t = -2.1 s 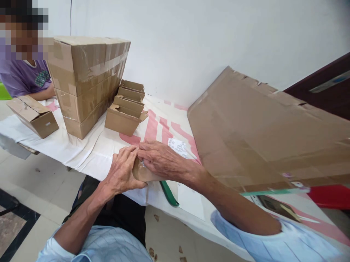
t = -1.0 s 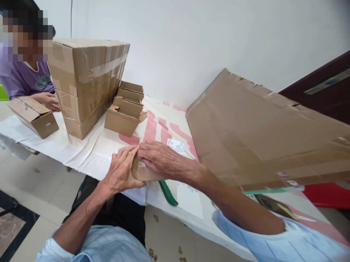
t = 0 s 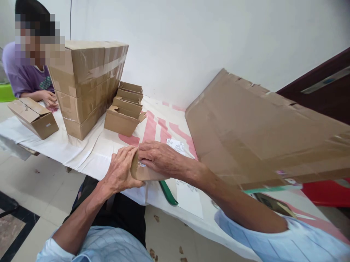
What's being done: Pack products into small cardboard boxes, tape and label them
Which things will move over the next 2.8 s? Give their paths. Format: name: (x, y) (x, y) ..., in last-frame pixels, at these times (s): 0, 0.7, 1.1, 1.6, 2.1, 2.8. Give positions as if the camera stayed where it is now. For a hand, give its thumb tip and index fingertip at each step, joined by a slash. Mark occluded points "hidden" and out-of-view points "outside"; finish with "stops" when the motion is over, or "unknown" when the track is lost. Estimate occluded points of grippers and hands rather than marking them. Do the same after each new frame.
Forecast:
right hand: (140, 157)/(138, 164) (143, 158)/(142, 166) (145, 158)/(139, 166) (143, 159)/(139, 168) (145, 160)/(142, 167) (145, 160)/(143, 170)

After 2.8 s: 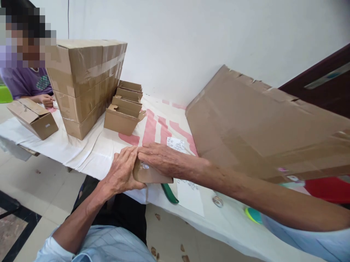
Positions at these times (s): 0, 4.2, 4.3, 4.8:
right hand: (145, 159)/(143, 169) (187, 179)/(182, 180) (187, 184)/(181, 179) (187, 185)/(181, 180)

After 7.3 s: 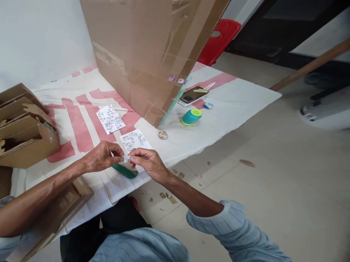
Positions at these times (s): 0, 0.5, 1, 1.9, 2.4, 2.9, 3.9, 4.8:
small white sticker: (126, 159) (126, 164) (126, 165) (122, 164) (119, 154) (120, 156) hidden hidden
left hand: (123, 160)/(123, 161) (123, 167)/(122, 168) (123, 167)/(123, 169) (121, 166)/(121, 168) (119, 156)/(119, 159) (120, 158)/(122, 162) (121, 165)/(124, 163) (121, 166)/(123, 166)
right hand: (129, 159)/(129, 161) (128, 159)/(127, 163) (126, 164)/(127, 168) (138, 140)/(140, 145) (129, 151)/(127, 152) (119, 159)/(120, 159) (139, 145)/(139, 148) (141, 142)/(140, 143)

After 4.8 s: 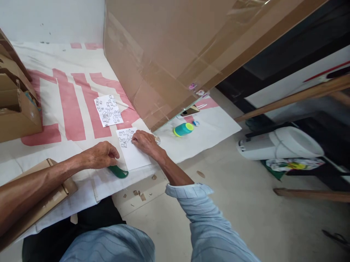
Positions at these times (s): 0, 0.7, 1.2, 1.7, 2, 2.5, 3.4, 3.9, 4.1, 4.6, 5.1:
small cardboard box: (39, 199) (39, 199) (39, 199) (39, 199) (39, 199) (39, 199) (18, 218) (35, 208) (39, 203) (37, 208) (37, 210)
green utility knife: (118, 171) (118, 171) (118, 171) (118, 171) (118, 171) (118, 171) (118, 171) (106, 172) (111, 171) (71, 194) outside
left hand: (116, 163)/(117, 163) (115, 166)/(117, 163) (113, 165)/(115, 163) (113, 164)/(116, 161) (114, 161)/(116, 159) (109, 135)/(108, 133) outside outside outside outside outside
right hand: (134, 140)/(133, 141) (133, 140)/(132, 143) (130, 140)/(127, 143) (142, 145)/(136, 144) (140, 145)/(134, 143) (139, 150)/(135, 150) (125, 160)/(124, 156) (104, 178)/(107, 170) (112, 176)/(113, 170) (73, 199)/(72, 189) outside

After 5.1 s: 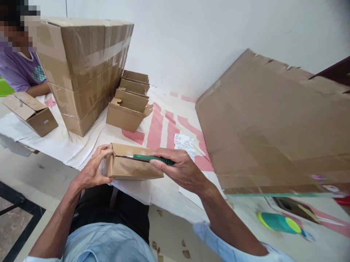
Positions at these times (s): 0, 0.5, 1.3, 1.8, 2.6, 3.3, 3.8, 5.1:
small cardboard box: (135, 162) (134, 162) (133, 159) (125, 156) (124, 150) (127, 151) (128, 154) (136, 153)
green utility knife: (150, 159) (139, 152) (178, 160) (200, 166) (170, 174) (167, 174) (161, 170) (160, 210)
left hand: (112, 178)/(115, 152) (112, 177)/(114, 151) (109, 171)/(112, 147) (105, 169)/(106, 144) (106, 154)/(102, 131) (110, 151)/(107, 140) (106, 148)/(106, 141) (172, 190)/(154, 195)
right hand: (151, 160)/(144, 159) (141, 152)/(138, 154) (179, 161)/(173, 163) (201, 167)/(195, 165) (174, 179)/(176, 174) (180, 178)/(168, 176) (168, 167)/(166, 162) (168, 208)/(154, 202)

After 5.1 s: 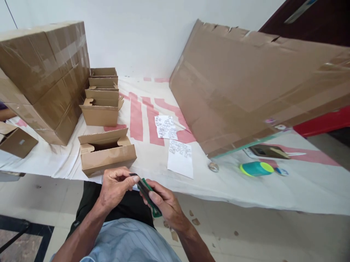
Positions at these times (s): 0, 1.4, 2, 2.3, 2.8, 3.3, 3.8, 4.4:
small cardboard box: (107, 152) (102, 159) (106, 159) (112, 162) (123, 160) stops
green utility knife: (148, 196) (156, 169) stops
yellow snack box: hidden (107, 159) (109, 159) (113, 135) (114, 124) (105, 105) (108, 112) (107, 89)
left hand: (141, 176)/(132, 186) (95, 176)/(87, 143) (97, 174)/(86, 142) (102, 167)/(89, 138) (99, 143)/(86, 118) (103, 115)/(89, 91) (106, 122)/(97, 106) (103, 103)/(87, 74)
right hand: (149, 193)/(140, 191) (115, 166)/(111, 161) (121, 157)/(121, 155) (124, 133)/(121, 125) (131, 112)/(133, 113) (115, 112)/(115, 108) (115, 122)/(119, 120) (121, 102)/(118, 90)

